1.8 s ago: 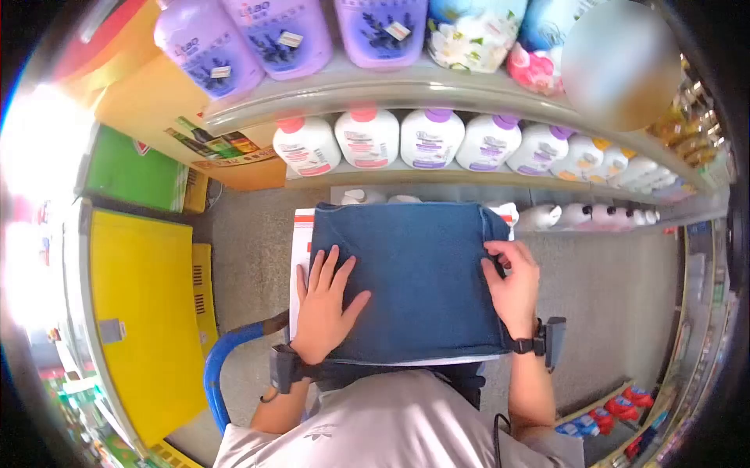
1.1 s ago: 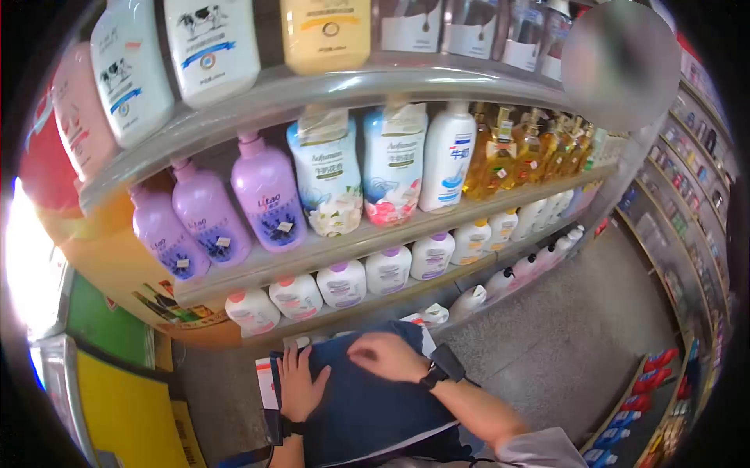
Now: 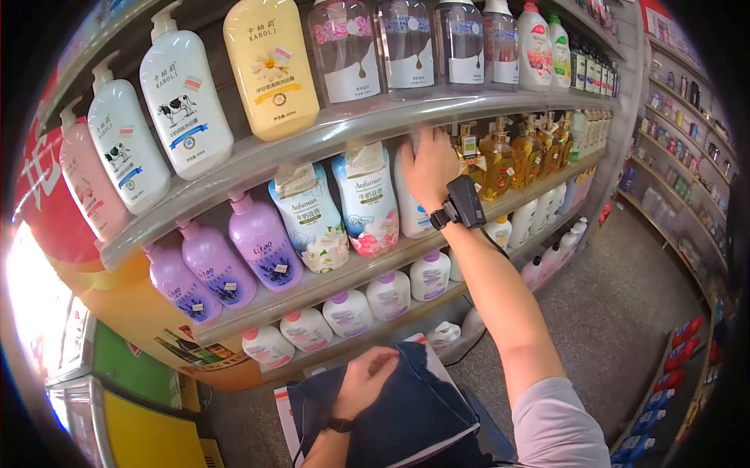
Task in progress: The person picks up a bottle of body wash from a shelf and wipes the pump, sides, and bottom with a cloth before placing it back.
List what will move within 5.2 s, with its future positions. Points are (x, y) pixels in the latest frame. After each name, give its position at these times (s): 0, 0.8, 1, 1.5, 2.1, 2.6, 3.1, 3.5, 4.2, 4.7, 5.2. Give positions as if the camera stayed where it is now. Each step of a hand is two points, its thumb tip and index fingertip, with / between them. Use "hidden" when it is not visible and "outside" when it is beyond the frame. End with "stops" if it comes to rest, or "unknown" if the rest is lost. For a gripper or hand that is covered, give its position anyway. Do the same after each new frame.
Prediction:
white pump bottle of milk body wash: (412, 193) (415, 193) (414, 191) (423, 191) (424, 209) (447, 226) (361, 376) (355, 395) (366, 400) (371, 399) hidden
dark blue cloth: (393, 415) (393, 415) (393, 415) (393, 415) (393, 415) (393, 415) (393, 415) (393, 415) (412, 373) (439, 385) (343, 405)
left hand: (394, 362)/(395, 354) (393, 366)/(395, 358) (391, 365)/(392, 357) (395, 366)/(397, 357) (388, 369)/(389, 360) (364, 367)/(357, 341) (341, 374)/(347, 357) (337, 385)/(344, 375) (354, 406)/(352, 377) (363, 416)/(348, 380) (368, 416)/(359, 391)
right hand: (408, 140)/(419, 127) (417, 145)/(430, 127) (413, 147)/(428, 132) (427, 158)/(442, 141) (408, 231)/(425, 188) (418, 234)/(447, 190) (345, 336)/(356, 320) (404, 374)/(429, 355) (433, 336)/(419, 333) (457, 365)/(436, 330) (327, 407)/(310, 399)

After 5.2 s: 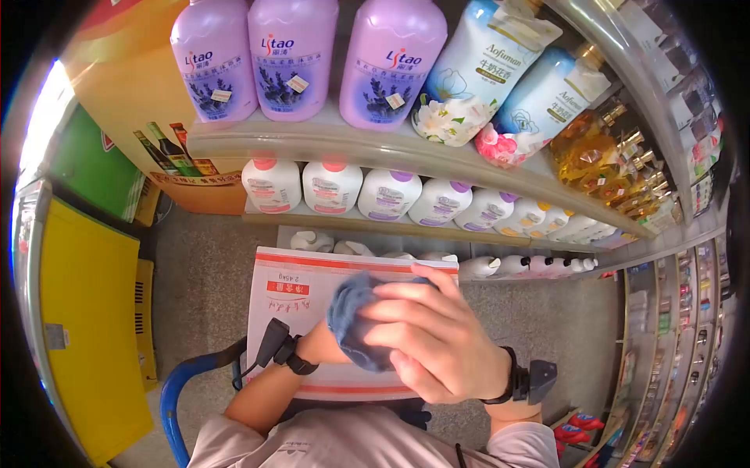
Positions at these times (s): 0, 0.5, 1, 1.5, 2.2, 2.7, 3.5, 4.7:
white pump bottle of milk body wash: hidden hidden hidden hidden hidden hidden (344, 280) (355, 236)
dark blue cloth: (357, 318) (324, 320) (345, 312) (426, 228) (389, 273) (339, 295) (307, 297) (290, 286)
left hand: (391, 352)/(400, 317) (372, 333)/(371, 297) (374, 315)/(369, 273) (376, 268)/(379, 229) (357, 285)/(375, 251) (353, 294)/(375, 259) (351, 299)/(381, 243) (358, 273)/(373, 230)
right hand: (394, 355)/(377, 336) (357, 314)/(355, 288) (346, 241)/(326, 231) (416, 188)/(410, 177) (389, 243)/(368, 240) (348, 259)/(340, 244) (373, 270)/(359, 241) (369, 207)/(375, 182)

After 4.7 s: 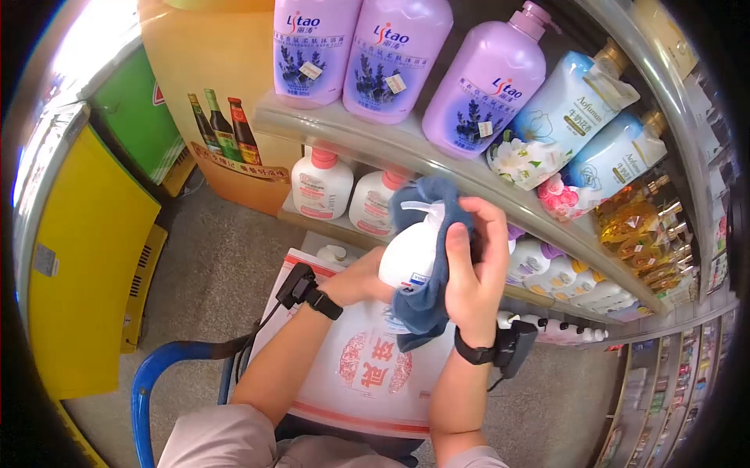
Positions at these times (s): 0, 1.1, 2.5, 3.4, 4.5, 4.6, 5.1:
white pump bottle of milk body wash: (410, 257) (415, 286) (409, 262) (418, 275) (407, 278) (406, 274) (400, 304)
dark blue cloth: (431, 275) (446, 292) (441, 292) (465, 268) (443, 290) (432, 287) (452, 299)
left hand: (407, 297)/(427, 257) (410, 320)/(431, 271) (412, 303)/(426, 274) (433, 315)/(440, 268) (431, 311)/(444, 263) (438, 302)/(444, 258) (420, 320)/(438, 278)
right hand: (450, 226)/(458, 202) (445, 286)/(448, 248) (455, 224)/(476, 210) (471, 243)/(488, 218) (449, 256)/(462, 228) (454, 241)/(480, 215) (441, 304)/(444, 274)

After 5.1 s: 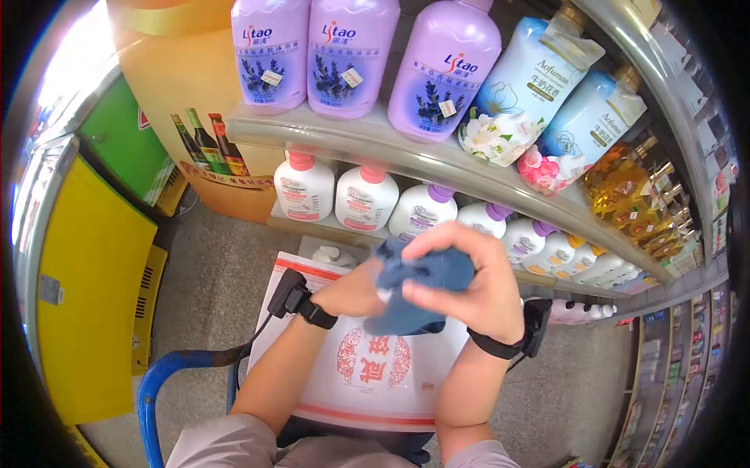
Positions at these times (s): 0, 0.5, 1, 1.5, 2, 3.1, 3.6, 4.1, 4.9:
white pump bottle of milk body wash: (384, 294) (388, 283) (391, 272) (386, 294) (389, 288) (391, 285) (399, 283) (408, 279) (409, 277)
dark blue cloth: (422, 281) (401, 268) (419, 270) (425, 303) (411, 282) (419, 290) (430, 278) (438, 287) (440, 281)
left hand: (405, 308)/(420, 265) (417, 288)/(424, 245) (425, 293)/(430, 251) (410, 319)/(422, 266) (420, 304)/(429, 260) (421, 304)/(428, 270) (426, 311)/(432, 256) (429, 306)/(436, 252) (426, 297)/(429, 251)
right hand: (412, 287)/(411, 256) (398, 230)/(422, 210) (446, 225)/(433, 190) (450, 269)/(415, 263) (432, 235)/(427, 223) (410, 245)/(412, 232) (458, 233)/(430, 205) (466, 218)/(437, 227) (467, 208)/(442, 221)

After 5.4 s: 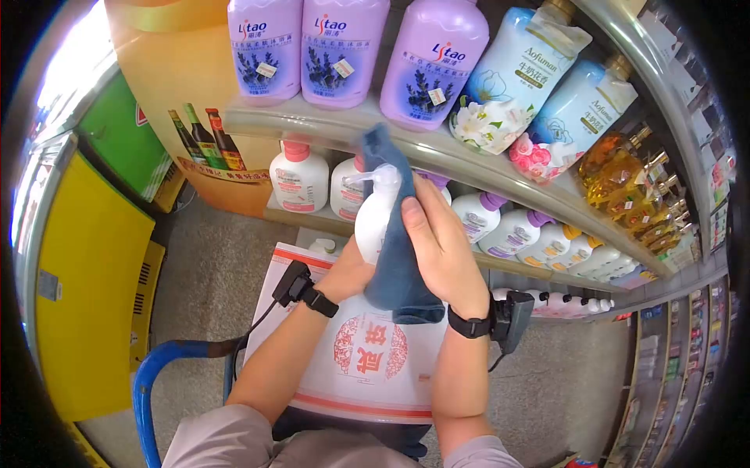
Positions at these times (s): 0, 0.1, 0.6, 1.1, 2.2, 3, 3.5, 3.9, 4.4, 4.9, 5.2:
white pump bottle of milk body wash: (375, 225) (377, 228) (397, 277) (395, 251) (406, 241) (404, 226) (427, 235) (415, 240) (426, 235) (422, 233) (393, 214)
dark blue cloth: (398, 246) (402, 247) (424, 258) (419, 271) (434, 252) (435, 250) (489, 219) (448, 232) (462, 247) (456, 255) (421, 253)
left hand: (405, 254)/(402, 214) (407, 258)/(402, 212) (403, 311)/(420, 271) (422, 274)/(424, 236) (442, 280)/(421, 224) (416, 264)/(401, 233) (420, 275)/(410, 229) (422, 273)/(412, 227) (417, 279)/(406, 236) (428, 273)/(408, 231) (397, 249)/(387, 216)
right hand: (411, 197)/(400, 181) (407, 207)/(402, 193) (407, 305)/(395, 256) (405, 251)/(413, 221) (413, 225)/(426, 195) (428, 190)/(452, 211) (492, 199)/(503, 181) (457, 199)/(481, 168) (510, 187)/(484, 201) (497, 192)/(457, 187) (434, 207)/(433, 194)

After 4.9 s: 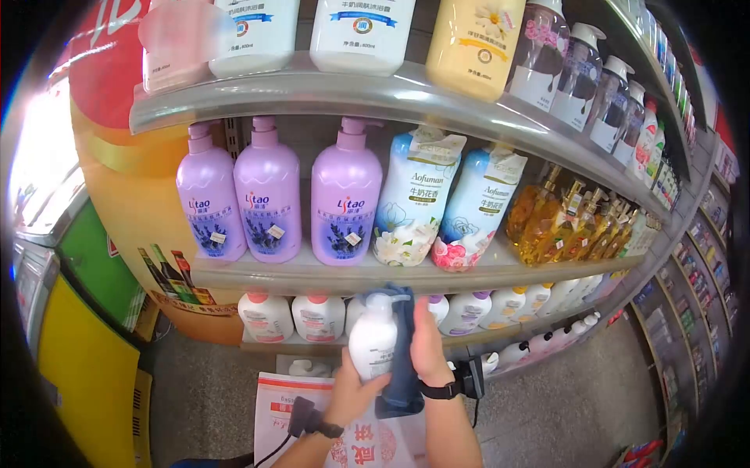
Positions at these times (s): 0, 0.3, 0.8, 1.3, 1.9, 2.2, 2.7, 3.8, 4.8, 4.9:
white pump bottle of milk body wash: (374, 344) (346, 334) (362, 366) (349, 399) (355, 366) (351, 358) (346, 380) (355, 378) (354, 356) (346, 357)
dark blue cloth: (402, 357) (375, 361) (400, 364) (343, 341) (358, 414) (355, 392) (360, 380) (363, 367) (376, 384) (373, 390)
left hand: (388, 374)/(362, 345) (357, 361)/(343, 336) (334, 353)/(357, 348) (325, 347)/(357, 342) (324, 343)/(359, 346) (319, 342)/(360, 342) (332, 356)/(351, 357) (337, 354)/(367, 341) (330, 353)/(340, 328) (317, 348)/(334, 328)
right hand: (421, 298)/(390, 302) (374, 325)/(374, 311) (393, 376)/(406, 357) (327, 364)/(333, 335) (345, 440)/(350, 417) (336, 416)/(353, 376) (360, 363)/(372, 340) (365, 374)/(382, 338) (360, 400)/(379, 370) (362, 407)/(376, 375)

